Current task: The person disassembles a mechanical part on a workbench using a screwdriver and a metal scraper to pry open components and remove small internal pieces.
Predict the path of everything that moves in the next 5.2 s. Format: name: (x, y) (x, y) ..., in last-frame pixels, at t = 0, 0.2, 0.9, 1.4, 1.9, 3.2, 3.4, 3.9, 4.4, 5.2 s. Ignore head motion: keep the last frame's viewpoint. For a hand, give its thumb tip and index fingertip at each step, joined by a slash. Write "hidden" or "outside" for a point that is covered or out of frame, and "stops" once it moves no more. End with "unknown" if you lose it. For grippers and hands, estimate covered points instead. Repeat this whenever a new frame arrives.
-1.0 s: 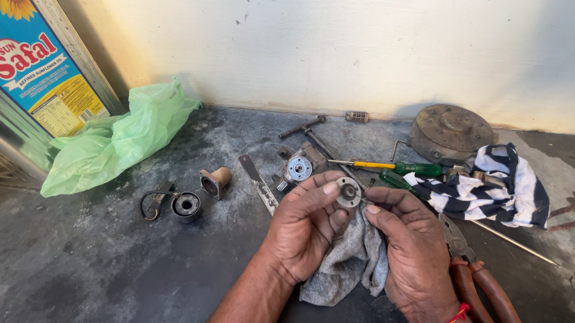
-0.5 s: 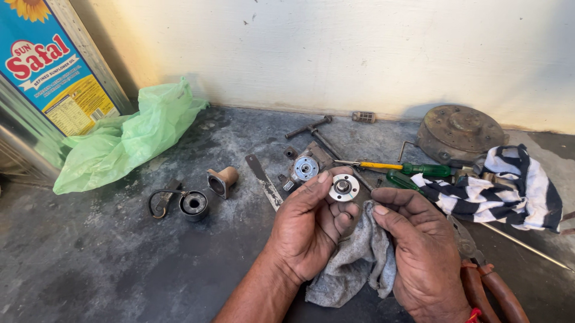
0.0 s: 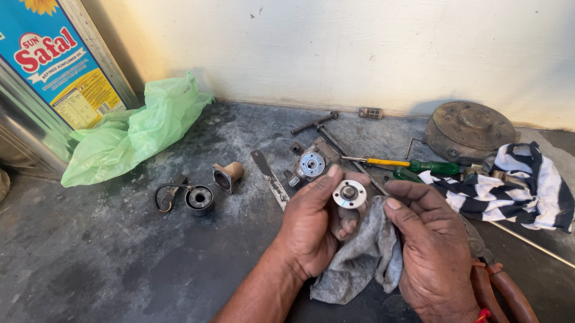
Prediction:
round silver metal part with holes: (349, 194) (353, 209) (351, 221) (341, 213) (346, 218) (352, 221) (358, 220) (366, 226) (355, 219) hidden
grey cloth rag: (359, 256) (358, 256) (348, 270) (328, 278) stops
left hand: (333, 168)/(362, 183) (344, 169)/(365, 190) (351, 180)/(372, 184) (335, 171)/(356, 168) (342, 173)/(361, 170) (349, 180)/(362, 173) (350, 181)/(359, 175) (358, 190)/(368, 186) (352, 179)/(365, 173) (353, 188)/(359, 177)
right hand: (392, 204)/(390, 189) (393, 203)/(398, 187) (361, 215)/(361, 207) (352, 225)/(358, 207) (349, 224)/(357, 209) (356, 236)/(357, 212) (366, 232)/(365, 217) (376, 236)/(376, 217) (367, 231)/(366, 213) (371, 232)/(374, 218)

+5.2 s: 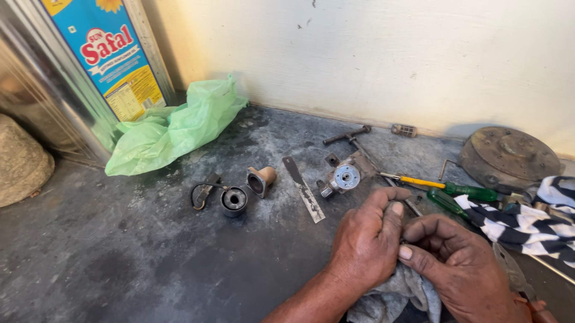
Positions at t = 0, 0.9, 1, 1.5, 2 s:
round silver metal part with holes: hidden (351, 194) (341, 191) (329, 194) (369, 221)
grey cloth rag: (395, 296) (395, 296) (395, 296) (395, 296) (410, 295)
left hand: (399, 206)/(403, 195) (346, 161)/(362, 156) (338, 156)/(355, 153) (332, 163)/(346, 158) (376, 191)/(390, 186)
right hand: (407, 252)/(410, 239) (386, 255)/(390, 247) (379, 256)/(382, 249) (374, 251)/(382, 238) (413, 251)/(422, 249)

